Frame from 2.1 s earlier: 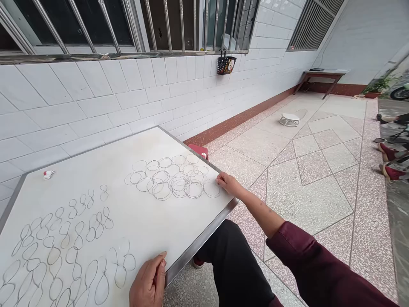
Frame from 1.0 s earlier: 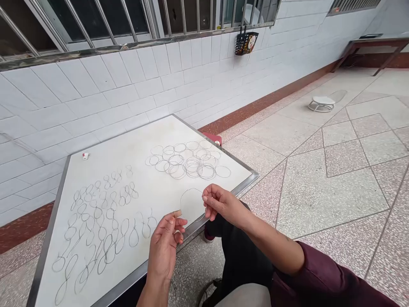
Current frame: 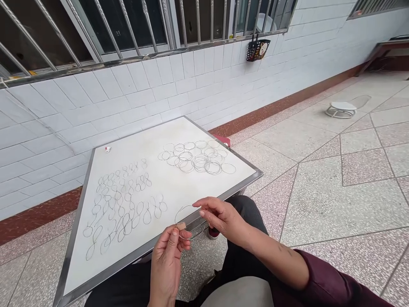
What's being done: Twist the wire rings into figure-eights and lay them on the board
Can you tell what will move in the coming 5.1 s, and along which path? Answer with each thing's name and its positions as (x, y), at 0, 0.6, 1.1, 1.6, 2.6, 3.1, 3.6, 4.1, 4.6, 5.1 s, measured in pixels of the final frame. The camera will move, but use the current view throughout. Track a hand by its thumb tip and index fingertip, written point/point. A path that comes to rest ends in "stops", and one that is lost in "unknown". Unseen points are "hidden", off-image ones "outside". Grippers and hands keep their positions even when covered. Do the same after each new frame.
thin wire ring: (190, 222) (191, 230) (191, 233) (190, 234) (189, 242) (185, 240) (189, 233) (183, 229) (181, 230) (182, 238)
left hand: (177, 229)/(182, 226) (179, 233)/(185, 228) (181, 235)/(187, 233) (183, 236)/(190, 240) (187, 242)/(194, 251) (189, 244)/(189, 232) (180, 238)/(175, 224) (172, 235)/(162, 224) (171, 234)/(161, 224) (178, 238)/(167, 225)
right hand: (200, 213)/(194, 208) (200, 223)/(191, 223) (199, 228)/(189, 229) (196, 233)/(188, 234) (193, 236)/(191, 242) (192, 238)/(190, 243) (194, 220)/(192, 225) (192, 223)/(190, 231) (188, 230)/(189, 233) (186, 237)/(176, 228)

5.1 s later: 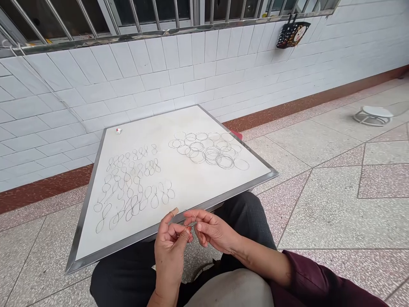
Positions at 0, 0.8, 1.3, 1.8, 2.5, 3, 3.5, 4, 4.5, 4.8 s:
left hand: (188, 226)/(176, 211) (198, 232)/(182, 208) (191, 233)/(180, 205) (189, 225)/(180, 206) (189, 227)/(171, 207) (189, 230)/(169, 209) (190, 232)/(172, 209) (191, 231)/(171, 209) (192, 234)/(175, 211) (194, 236)/(177, 213)
right hand: (196, 226)/(186, 215) (197, 231)/(188, 223) (193, 230)/(193, 226) (187, 222)/(191, 223) (184, 227)/(189, 225) (190, 232)/(187, 226) (188, 230)/(190, 228) (191, 226)/(189, 226) (190, 233)/(189, 226) (189, 236)/(190, 227)

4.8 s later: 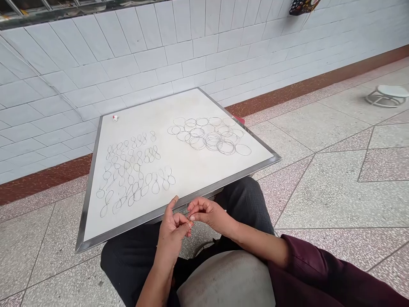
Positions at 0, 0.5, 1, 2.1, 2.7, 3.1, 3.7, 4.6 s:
left hand: (193, 219)/(177, 198) (194, 218)/(178, 198) (191, 214)/(179, 198) (192, 217)/(180, 199) (191, 216)/(181, 199) (192, 217)/(181, 198) (187, 213)/(176, 199) (187, 214)/(171, 196)
right hand: (189, 219)/(190, 211) (190, 218)/(186, 213) (190, 213)/(190, 211) (191, 211)/(190, 210) (190, 211)/(188, 210) (189, 212)/(187, 211) (191, 219)/(180, 201) (191, 220)/(180, 202)

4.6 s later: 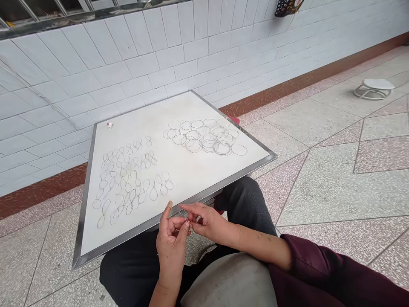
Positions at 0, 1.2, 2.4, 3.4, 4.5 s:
right hand: (191, 226)/(178, 208) (190, 223)/(185, 223) (191, 223)/(190, 224) (191, 219)/(188, 219) (191, 222)/(182, 215)

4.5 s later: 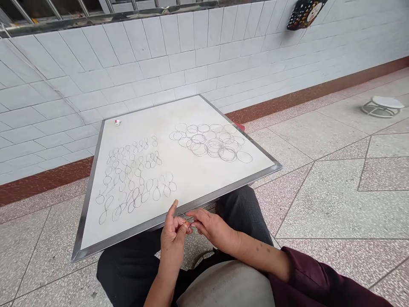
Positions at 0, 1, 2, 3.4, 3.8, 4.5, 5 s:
thin wire ring: (189, 222) (191, 225) (194, 232) (193, 230) stops
left hand: (186, 219)/(176, 201) (190, 220)/(177, 205) (194, 230)/(182, 210) (194, 230)/(182, 212) (191, 229)/(178, 211) (189, 229)/(177, 211) (192, 230)/(181, 212)
right hand: (192, 224)/(184, 217) (192, 227)/(188, 221) (193, 234)/(193, 228) (192, 231)/(193, 226) (192, 235)/(190, 226) stops

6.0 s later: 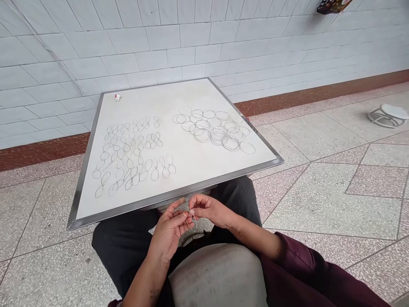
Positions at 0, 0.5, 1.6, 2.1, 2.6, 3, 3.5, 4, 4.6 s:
thin wire ring: (191, 216) (191, 213) (189, 211) (188, 213) (190, 214) (191, 214) (188, 213) (187, 214) (185, 210)
left hand: (189, 212)/(185, 200) (190, 213)/(184, 201) (187, 211)/(184, 198) (187, 214)/(185, 201) (191, 220)/(185, 200) (191, 219)/(187, 199) (187, 215)/(176, 196) stops

